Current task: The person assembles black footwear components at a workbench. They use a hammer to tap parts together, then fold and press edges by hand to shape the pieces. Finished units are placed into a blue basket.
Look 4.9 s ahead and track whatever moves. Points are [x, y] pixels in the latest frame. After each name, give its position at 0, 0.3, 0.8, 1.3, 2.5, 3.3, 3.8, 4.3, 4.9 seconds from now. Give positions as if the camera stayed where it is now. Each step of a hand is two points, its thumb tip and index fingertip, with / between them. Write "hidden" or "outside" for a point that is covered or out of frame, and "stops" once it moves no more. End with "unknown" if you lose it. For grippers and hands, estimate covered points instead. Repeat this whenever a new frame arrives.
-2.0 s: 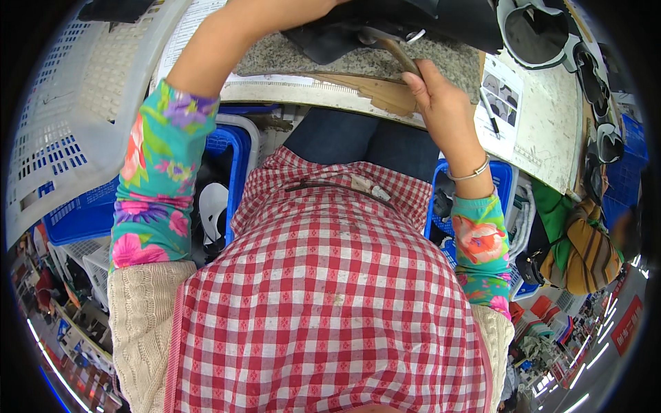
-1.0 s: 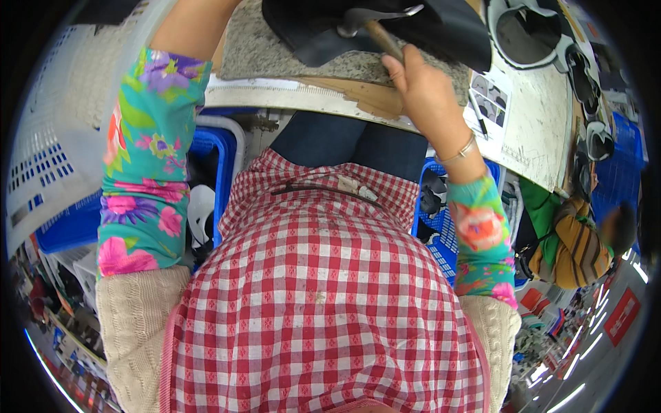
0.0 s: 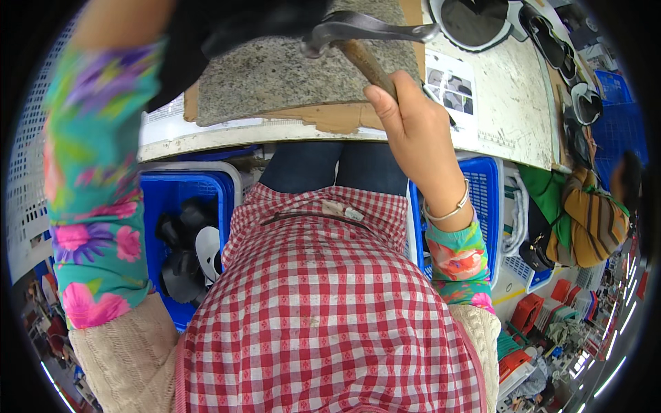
wooden-handled hammer: [367, 64] [369, 94] [334, 69] [328, 58] [350, 70] [325, 55] [333, 65] [311, 32] [329, 33]
black leather shoe upper: [273, 45] [251, 47] [281, 31] [260, 50] hidden hidden hidden hidden hidden
black leather shoe upper: [99, 58] [99, 58] [99, 58] [99, 58] [99, 58] outside [313, 13] [310, 11] [296, 22]
right hand: [365, 100]/[388, 102] [369, 111]/[387, 115] [336, 88]/[359, 90] [331, 77]/[355, 77] [359, 82]/[370, 78] [331, 67]/[339, 53] [336, 82]/[346, 76] [313, 52]/[336, 48] [322, 56]/[344, 52]

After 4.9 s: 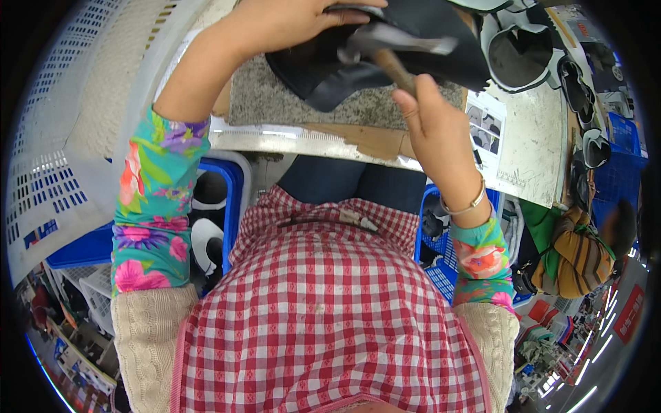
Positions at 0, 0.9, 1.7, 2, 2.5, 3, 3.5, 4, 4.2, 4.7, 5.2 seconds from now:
wooden-handled hammer: [396, 70] [407, 164] [393, 97] [400, 101] [394, 84] [312, 117] [375, 146] [506, 154] [515, 152] [511, 163] [511, 163]
black leather shoe upper: [362, 46] [277, 3] [314, 33] [329, 52] [313, 49] [307, 46] hidden hidden hidden hidden hidden
black and white pen: [476, 155] [476, 155] [476, 155] [476, 155] [476, 155] [476, 155] [476, 155] [476, 155] [476, 155] [472, 139] [496, 121]
right hand: [382, 96]/[406, 97] [401, 175]/[412, 159] [391, 116]/[410, 118] [396, 115]/[416, 118] [378, 117]/[401, 116] [317, 142]/[336, 134] [366, 173]/[373, 156] [498, 169]/[504, 159] [507, 160]/[514, 154] [458, 147]/[469, 147] [464, 115]/[479, 110]

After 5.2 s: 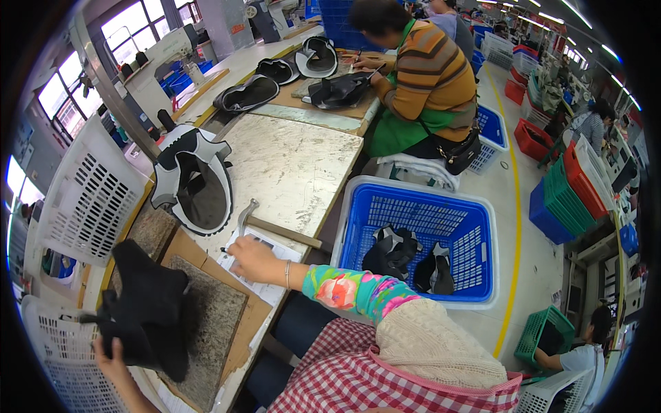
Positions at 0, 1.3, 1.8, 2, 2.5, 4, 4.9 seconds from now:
black leather shoe upper: [145, 310] [154, 395] [170, 376] [172, 380] [180, 375] [184, 361] [198, 354]
left hand: [117, 340]/[104, 331] outside [199, 412]/outside outside [202, 409]/[192, 412] [168, 399]/[162, 394] [202, 398]/[192, 396]
right hand: [237, 269]/[232, 256] [157, 298]/[143, 288] [218, 376]/[193, 373] [221, 385]/[198, 375] [242, 392]/[238, 386] [222, 315]/[223, 320] [252, 327]/[252, 352]

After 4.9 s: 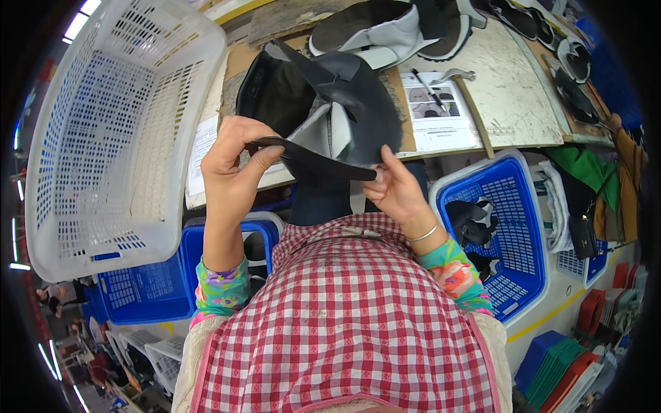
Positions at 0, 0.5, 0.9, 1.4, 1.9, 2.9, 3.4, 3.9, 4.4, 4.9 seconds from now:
black leather shoe upper: [320, 114] [285, 107] [299, 108] [307, 92] [319, 119] [313, 120] [318, 126] [234, 90] [314, 82] [305, 99]
left hand: [281, 152]/[277, 140] [259, 163]/[251, 148] [275, 178]/[274, 165] [281, 163]/[288, 151] [301, 175]/[292, 151] [294, 186]/[290, 172] [286, 176]/[294, 157] [313, 116]/[327, 69] [304, 149]/[313, 135] [328, 150]/[341, 134]
right hand: [389, 145]/[365, 163] [370, 148]/[343, 157] [363, 142]/[337, 156] [339, 143]/[314, 122] [340, 158]/[326, 148] [349, 156]/[338, 147] [353, 163]/[339, 150] [316, 79]/[319, 80] [347, 100]/[348, 104] [348, 111]/[336, 115]

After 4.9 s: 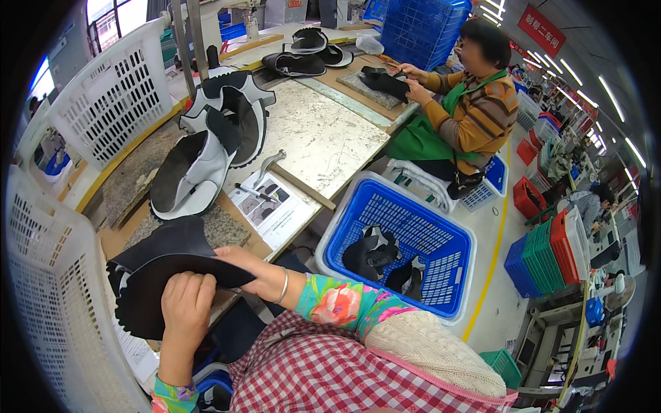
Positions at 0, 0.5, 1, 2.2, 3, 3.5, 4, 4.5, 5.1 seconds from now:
black leather shoe upper: [170, 268] [167, 268] [142, 222] [180, 263] [192, 279] [192, 273] [194, 271] stops
left hand: [208, 297]/[208, 282] [218, 306]/[217, 287] [167, 287]/[164, 269] [185, 291]/[193, 278] [165, 383]/[150, 365] [218, 338]/[209, 324] [223, 335]/[215, 322] [225, 330]/[218, 317] [206, 351]/[195, 332]
right hand: [204, 259]/[198, 266] [202, 259]/[205, 265] [178, 228]/[177, 230] [210, 254]/[205, 251] [213, 261]/[213, 258] [217, 268]/[214, 264] [224, 264]/[220, 258] stops

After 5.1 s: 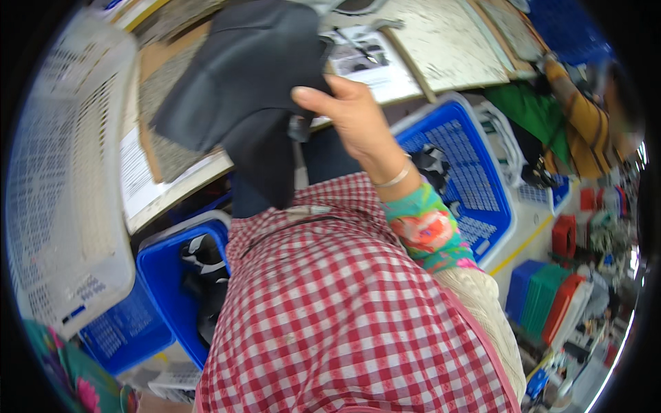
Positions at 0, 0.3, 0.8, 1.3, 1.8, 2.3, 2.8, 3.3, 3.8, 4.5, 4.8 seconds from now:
black leather shoe upper: [253, 88] [242, 88] [218, 137] [214, 165] [273, 194] [272, 179] [270, 177] [271, 178] [270, 176] [257, 219] [285, 203]
left hand: [216, 197]/[212, 168] [88, 295]/[66, 249] [181, 97]/[191, 79] [231, 199]/[227, 172] [268, 213]/[265, 191] [285, 210]/[288, 199] [277, 216]/[283, 197] [276, 213]/[283, 196] [279, 214]/[282, 204] [240, 207]/[238, 202] [253, 198]/[264, 188]
right hand: [297, 94]/[292, 90] [292, 99]/[286, 92] [277, 122]/[260, 124] [270, 190]/[252, 190] [317, 223]/[311, 222] [299, 205]/[306, 194] [293, 207]/[303, 199] [291, 202]/[304, 197] [291, 203]/[303, 200] [267, 216]/[278, 199] [318, 215]/[323, 207]

